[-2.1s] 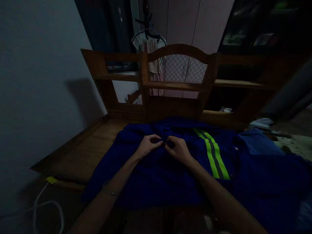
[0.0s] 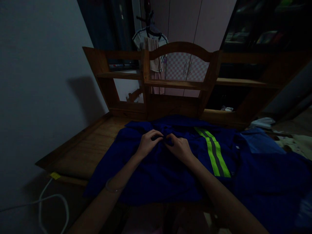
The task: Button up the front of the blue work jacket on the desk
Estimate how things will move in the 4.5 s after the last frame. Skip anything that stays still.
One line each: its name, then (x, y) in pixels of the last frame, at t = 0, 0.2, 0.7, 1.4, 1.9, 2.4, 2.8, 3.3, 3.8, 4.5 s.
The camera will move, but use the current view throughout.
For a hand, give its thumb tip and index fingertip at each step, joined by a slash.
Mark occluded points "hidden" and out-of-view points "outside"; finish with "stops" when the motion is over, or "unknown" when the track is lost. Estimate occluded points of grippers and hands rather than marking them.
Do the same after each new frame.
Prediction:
left hand: (163, 138)/(164, 136) (163, 139)/(164, 138) (146, 143)/(143, 139) (148, 141)/(147, 139) (162, 146)/(161, 141) (160, 144)/(160, 142) (160, 148)/(160, 145) (160, 150)/(160, 147) (161, 145)/(160, 143) (160, 146)/(159, 143)
right hand: (166, 142)/(167, 138) (167, 143)/(167, 140) (171, 144)/(175, 148) (172, 142)/(168, 132) (165, 143)/(165, 140) (164, 145)/(164, 144) stops

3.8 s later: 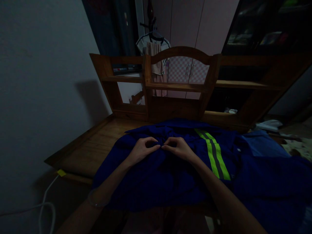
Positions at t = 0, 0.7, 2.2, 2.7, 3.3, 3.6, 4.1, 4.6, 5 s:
left hand: (160, 146)/(159, 144) (159, 146)/(159, 143) (142, 148)/(140, 145) (156, 148)/(157, 144) (153, 151)/(152, 146) (153, 150)/(154, 147) (153, 150)/(152, 146) (155, 153)/(154, 150) (154, 150)/(153, 148)
right hand: (164, 147)/(164, 148) (163, 147)/(163, 146) (167, 146)/(165, 145) (161, 153)/(157, 147) (160, 149)/(160, 148) (159, 149)/(159, 148) (160, 148)/(157, 147) (160, 149)/(158, 148) (160, 152)/(160, 150)

